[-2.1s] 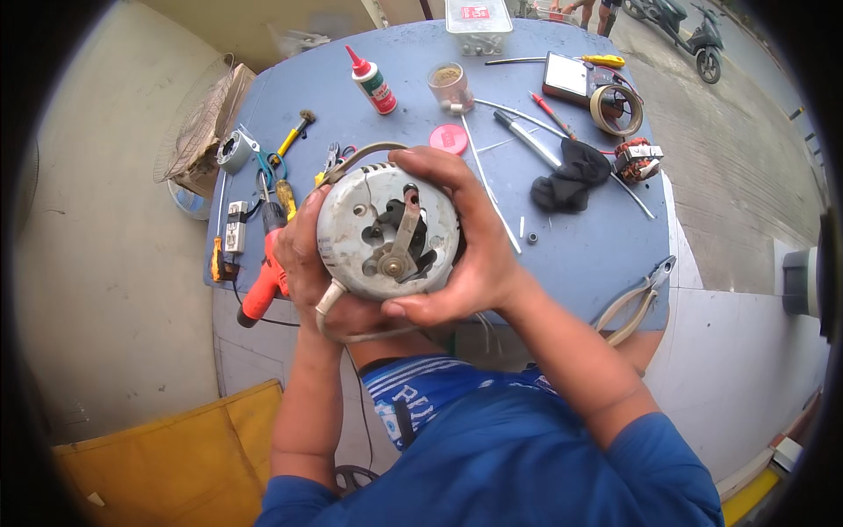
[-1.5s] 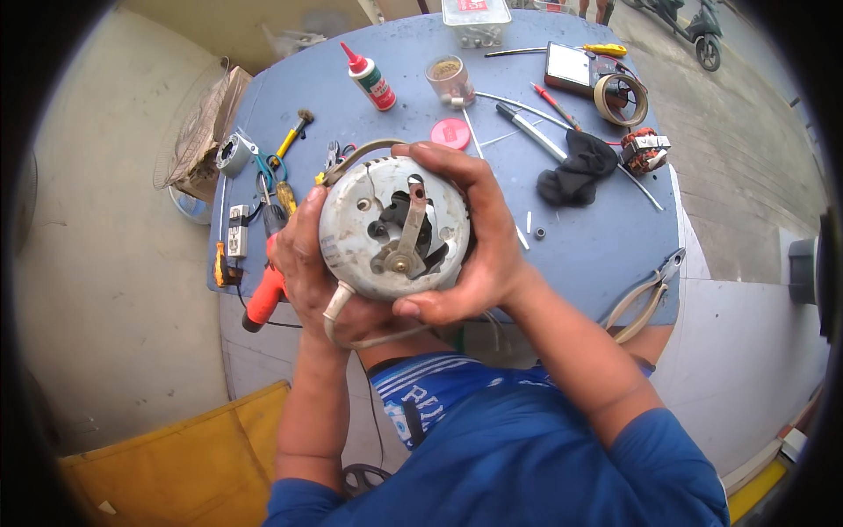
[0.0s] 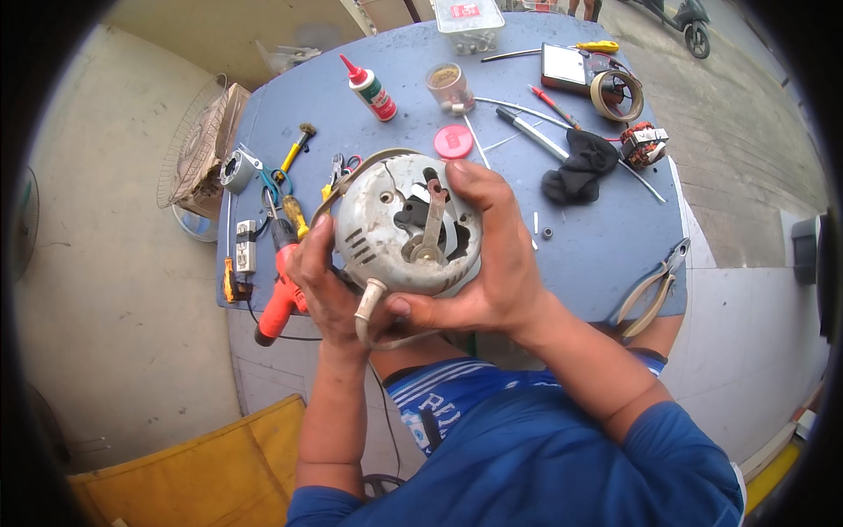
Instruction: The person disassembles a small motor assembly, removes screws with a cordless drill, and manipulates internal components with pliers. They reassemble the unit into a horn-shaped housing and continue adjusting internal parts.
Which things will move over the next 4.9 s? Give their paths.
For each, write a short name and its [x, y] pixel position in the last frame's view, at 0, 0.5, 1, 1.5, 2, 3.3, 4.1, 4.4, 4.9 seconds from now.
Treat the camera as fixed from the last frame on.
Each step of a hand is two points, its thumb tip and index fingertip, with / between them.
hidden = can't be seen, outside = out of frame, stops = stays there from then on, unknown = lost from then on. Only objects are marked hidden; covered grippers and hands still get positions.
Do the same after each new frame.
gray fan motor assembly: [407, 225] [405, 231] [390, 237] [372, 255] [374, 257] [390, 253] [390, 255] [397, 256] [408, 251]
left hand: [406, 278]/[318, 223] [398, 304]/[310, 233] [394, 283]/[315, 234] [356, 325]/[310, 272] [344, 289]/[328, 249] [333, 280]/[322, 257] [340, 295]/[336, 267] [354, 315]/[353, 282] [410, 325]/[406, 290]
right hand: [397, 306]/[454, 172] [395, 309]/[451, 179] [380, 309]/[439, 165] [373, 312]/[406, 191] [391, 306]/[370, 224] [383, 298]/[411, 186] [389, 303]/[399, 228] [398, 305]/[440, 237] [414, 310]/[461, 236]

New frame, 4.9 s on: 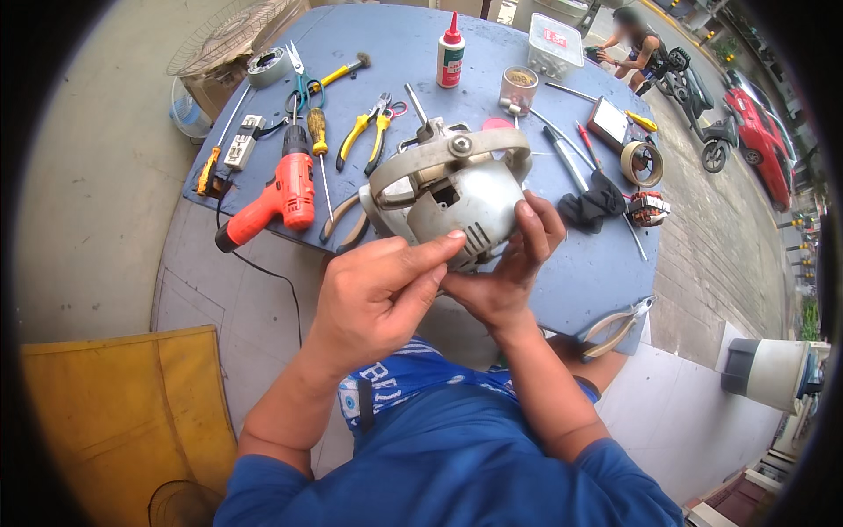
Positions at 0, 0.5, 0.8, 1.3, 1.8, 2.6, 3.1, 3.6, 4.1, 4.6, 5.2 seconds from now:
gray fan motor assembly: [458, 198] [459, 197] [461, 183] [447, 178] [450, 182] [463, 182] [448, 193] [446, 179] [453, 184] [430, 177] [506, 212]
left hand: [432, 267]/[447, 231] [398, 240]/[386, 206] [356, 195]/[363, 164] [355, 167]/[339, 148] [354, 176]/[344, 156] [331, 153]/[339, 133] [389, 156]/[376, 121] [437, 180]/[424, 138] [434, 220]/[439, 143] [347, 178]/[331, 111] [505, 295]/[444, 153]
right hand: [420, 261]/[520, 203] [409, 248]/[514, 184] [408, 229]/[513, 139] [393, 218]/[509, 139] [400, 217]/[523, 144] [415, 228]/[536, 148] [415, 247]/[516, 188] [428, 241]/[490, 170] [519, 228]/[536, 190] [436, 238]/[506, 158] [532, 263]/[532, 159]

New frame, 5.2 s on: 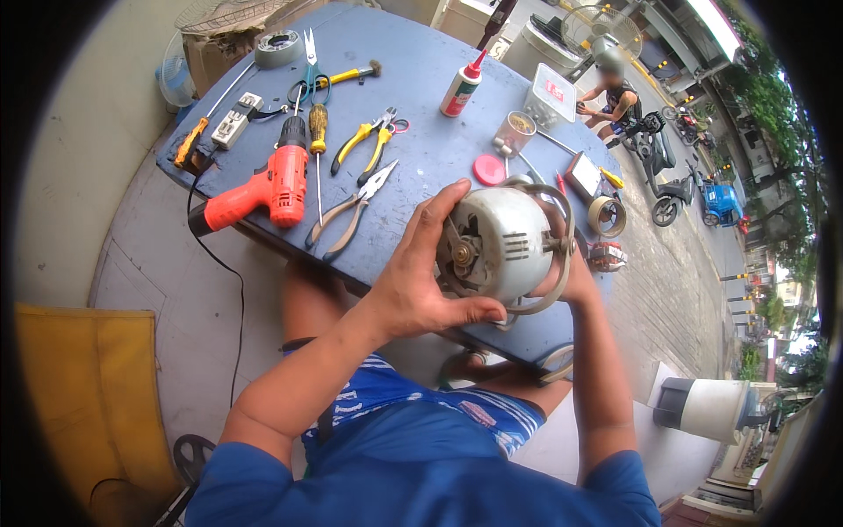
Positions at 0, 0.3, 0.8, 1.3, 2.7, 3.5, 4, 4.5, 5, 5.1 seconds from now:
gray fan motor assembly: [498, 245] [507, 246] [509, 245] [511, 244] [507, 245] [503, 249] [505, 253] [508, 247] [516, 249] [515, 247]
left hand: [495, 320]/[457, 182] [504, 325]/[479, 184] [519, 318]/[517, 194] [511, 311]/[488, 191] [452, 280]/[447, 261] [428, 288]/[429, 275] [439, 296]/[436, 280] [514, 312]/[510, 190] stops
right hand: [510, 293]/[520, 200] [503, 294]/[521, 209] [512, 295]/[531, 216] [511, 302]/[534, 205] [511, 294]/[540, 202] [519, 306]/[536, 219] [524, 289]/[530, 213] [534, 271]/[522, 215] [535, 279]/[514, 216] [536, 278]/[516, 215]

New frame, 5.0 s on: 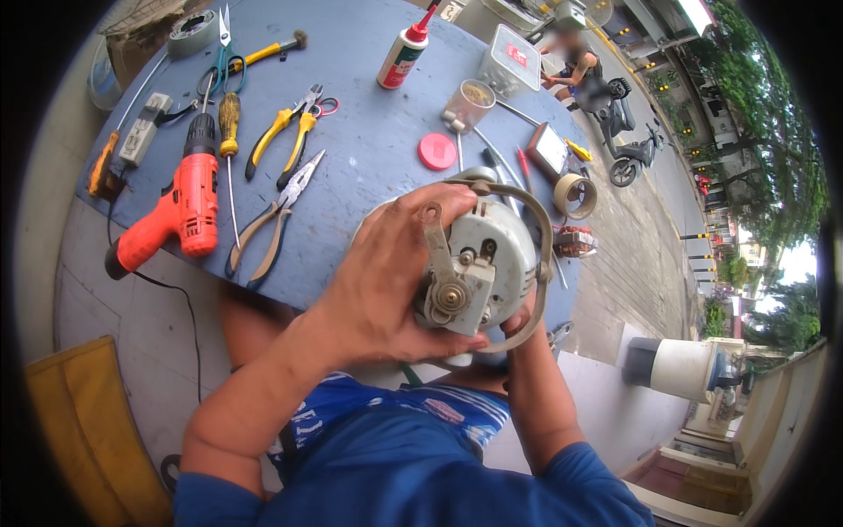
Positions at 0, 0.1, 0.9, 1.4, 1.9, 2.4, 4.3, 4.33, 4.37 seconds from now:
gray fan motor assembly: [474, 266] [474, 264] [463, 260] [471, 263] [447, 273] stops
orange cordless drill: [190, 202] [190, 202] [190, 202] [190, 202] [191, 202] [188, 231] [132, 378] stops
small silver screw: hidden hidden hidden hidden hidden hidden [220, 66] [225, 59] [232, 51]
left hand: [472, 337]/[467, 196] [473, 340]/[470, 196] [402, 312]/[402, 286] [414, 308]/[416, 289] [190, 246]/[172, 184] [178, 273]/[159, 187] [145, 421]/[120, 323] [146, 424]/[123, 325] [148, 428]/[126, 327]
right hand: [499, 293]/[470, 209] [499, 292]/[472, 207] [493, 288]/[484, 204] [497, 298]/[486, 207] [556, 296]/[558, 212] [413, 43]/[387, 2] [212, 16]/[203, 39] outside/[220, 24] outside/[230, 20]

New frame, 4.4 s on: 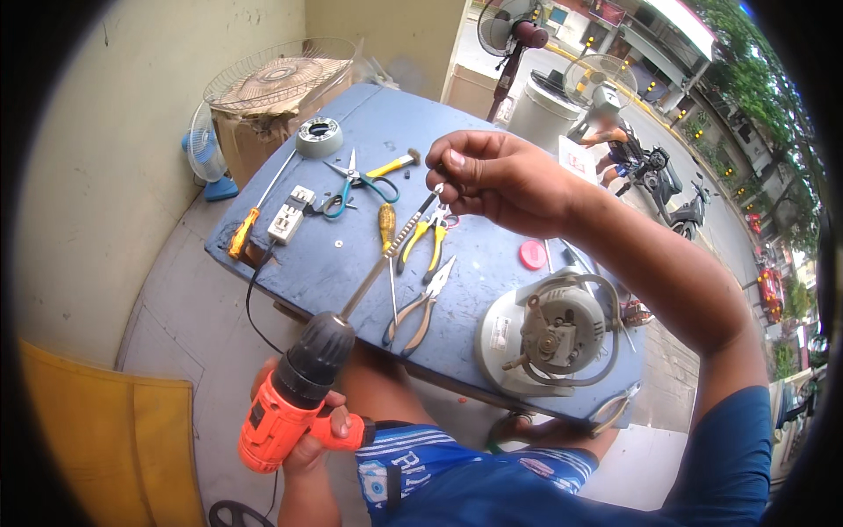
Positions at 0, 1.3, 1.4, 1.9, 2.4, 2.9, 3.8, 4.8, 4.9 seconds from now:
orange cordless drill: [288, 408] [294, 471] [285, 465] [296, 451] [297, 447] [287, 483] [324, 465] [364, 458] [369, 463]
small silver screw: [439, 188] [565, 351] [564, 345] [557, 346] [554, 347] [545, 352] [570, 347] stops
left hand: [305, 444]/[290, 364] outside/[267, 404] [323, 518]/[250, 388] [324, 513]/[273, 372] [335, 499]/[286, 365] [279, 419]/[269, 419] [314, 423]/[309, 423] [393, 464]/[325, 431] [394, 484]/[325, 431]
right hand: [449, 153]/[429, 163] [566, 366]/[573, 301] [568, 366]/[572, 302] [569, 364]/[569, 303] [570, 366]/[567, 304] [572, 367]/[568, 304] [576, 363]/[572, 303] [583, 354]/[577, 343] [584, 352]/[578, 343]

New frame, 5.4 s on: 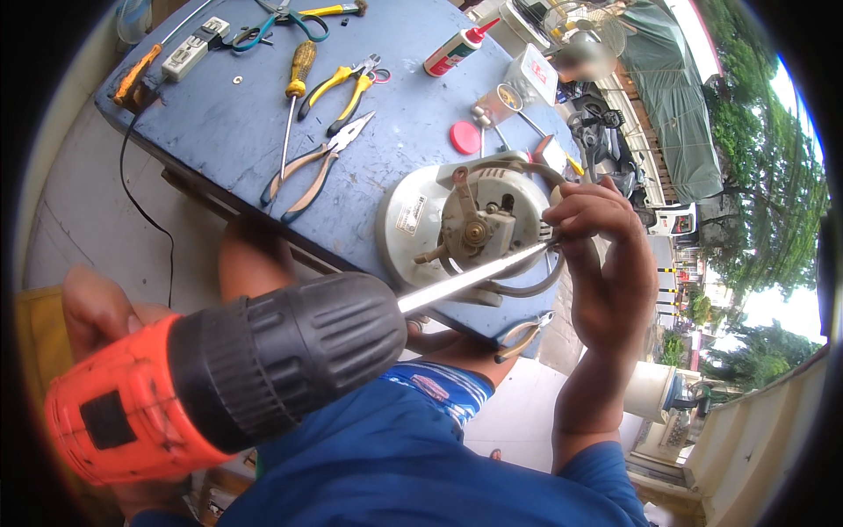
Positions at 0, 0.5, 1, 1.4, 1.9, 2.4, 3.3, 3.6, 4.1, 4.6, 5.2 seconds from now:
orange cordless drill: [171, 395] [165, 366] [155, 380] [167, 396] [189, 412] [173, 426] [138, 400] [160, 382] [77, 357] [106, 338] [210, 236]
small silver screw: [555, 240] [613, 246] [541, 249] [531, 260] [508, 257] [505, 264] [503, 260] [507, 254] [511, 251] hidden hidden
left hand: [179, 361]/[126, 317] [105, 409]/[139, 321] [87, 404]/[121, 326] [89, 407]/[129, 332] [47, 346]/[95, 334] [146, 338]/[126, 291] [129, 334]/[104, 256] [70, 232]/[171, 254] [119, 455]/[118, 291] [124, 368]/[120, 301] [194, 238]/[216, 198]
right hand: [556, 233]/[564, 223] [601, 254]/[622, 172] [485, 296]/[536, 176] [498, 277]/[523, 185] [497, 273]/[528, 183] [499, 275]/[522, 184] [497, 274]/[517, 185] [495, 274]/[517, 184] [495, 278]/[522, 189] [533, 171]/[571, 82] [289, 35]/[290, 34]

